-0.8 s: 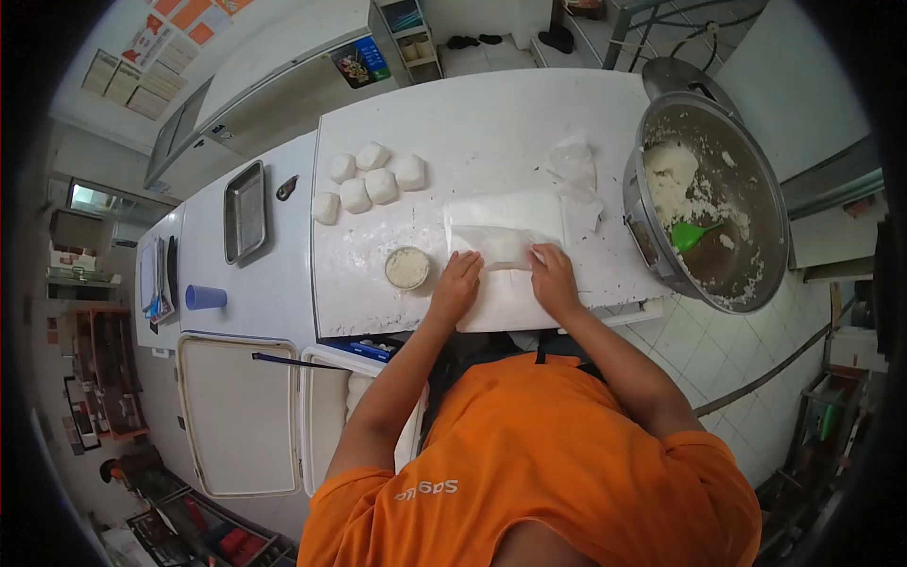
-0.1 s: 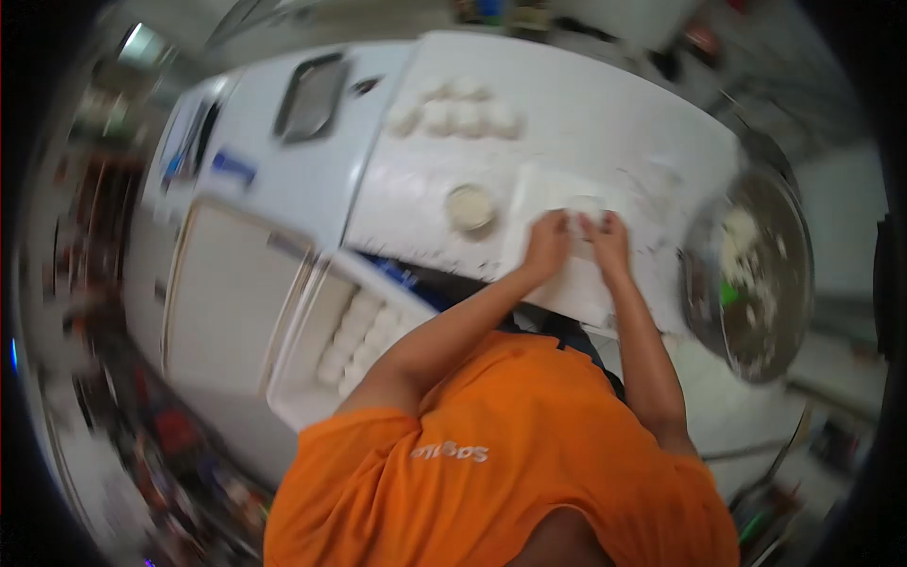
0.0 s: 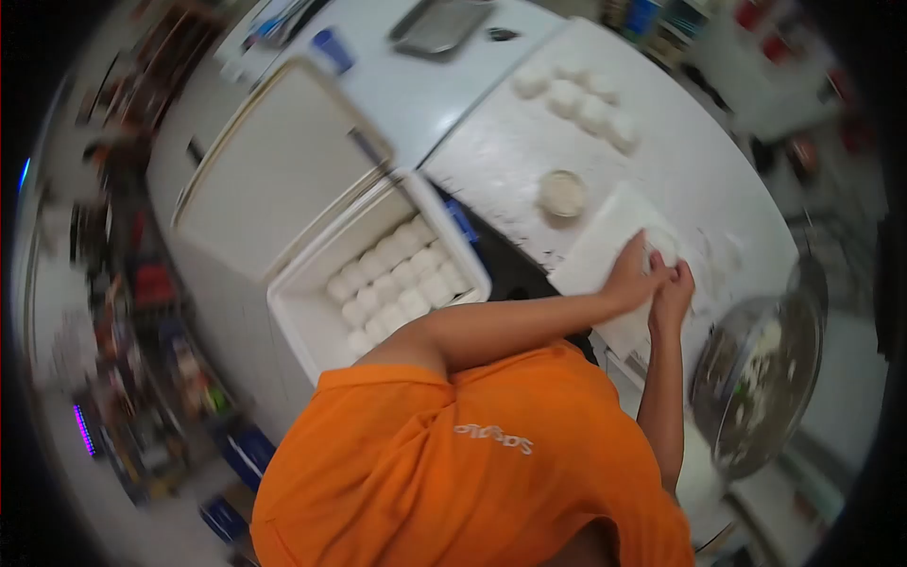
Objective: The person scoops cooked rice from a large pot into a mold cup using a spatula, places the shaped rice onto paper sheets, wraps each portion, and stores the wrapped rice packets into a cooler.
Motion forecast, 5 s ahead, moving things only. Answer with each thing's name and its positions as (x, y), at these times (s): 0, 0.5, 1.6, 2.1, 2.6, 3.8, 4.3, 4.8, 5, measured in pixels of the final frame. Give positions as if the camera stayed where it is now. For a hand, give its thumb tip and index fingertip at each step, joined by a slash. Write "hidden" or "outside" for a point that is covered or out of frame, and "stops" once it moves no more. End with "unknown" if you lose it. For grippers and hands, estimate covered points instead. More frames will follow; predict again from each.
paper-wrapped rice packet: (659, 248) (465, 273) hidden hidden hidden hidden hidden hidden hidden
clear plastic mold cup: (561, 197) (561, 197) (575, 233) (664, 256) (746, 337) (759, 357) (744, 296) (742, 295) (748, 304)
green rice spatula: (744, 386) (744, 386) (744, 386) (731, 386) (752, 358) (764, 369) (730, 352) stops
molded rice portion: (561, 194) (561, 194) (574, 231) (651, 269) stops
left hand: (656, 269)/(635, 229) (470, 269)/(449, 243) (573, 207)/(596, 211) (708, 275)/(706, 250) (776, 384)/(779, 343) (803, 361)/(793, 373) (784, 335)/(783, 307) (779, 335)/(780, 308) (787, 348)/(787, 316)
right hand: (659, 254)/(659, 254) (486, 292)/(497, 248) (585, 262)/(642, 223) (754, 408)/(756, 401) (761, 393)/(763, 380) (756, 426)/(780, 402) (747, 388)/(738, 395) (742, 389)/(737, 391) (741, 386)/(737, 387)

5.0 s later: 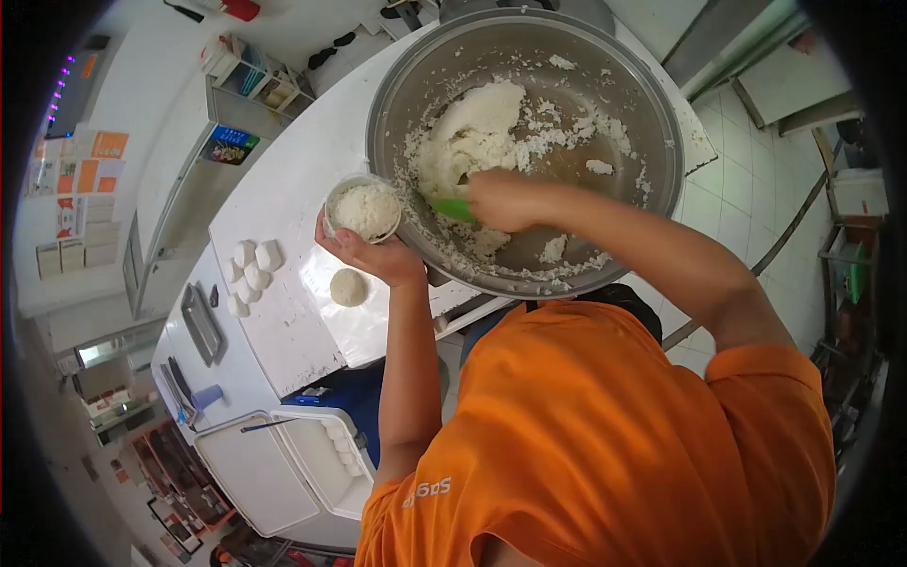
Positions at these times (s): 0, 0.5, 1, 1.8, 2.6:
clear plastic mold cup: (364, 211) (368, 210) (362, 219) (435, 167) (444, 175)
green rice spatula: (453, 208) (548, 249) (451, 174) (512, 179) (449, 154)
left hand: (336, 230)/(327, 201) (342, 224)/(327, 203) (326, 222)/(331, 202) (408, 137)/(416, 135) (371, 171)/(425, 142)
right hand: (483, 215)/(490, 216) (578, 236)/(580, 234) (477, 187)/(470, 176) (587, 197)/(543, 174) (487, 172)/(472, 163)

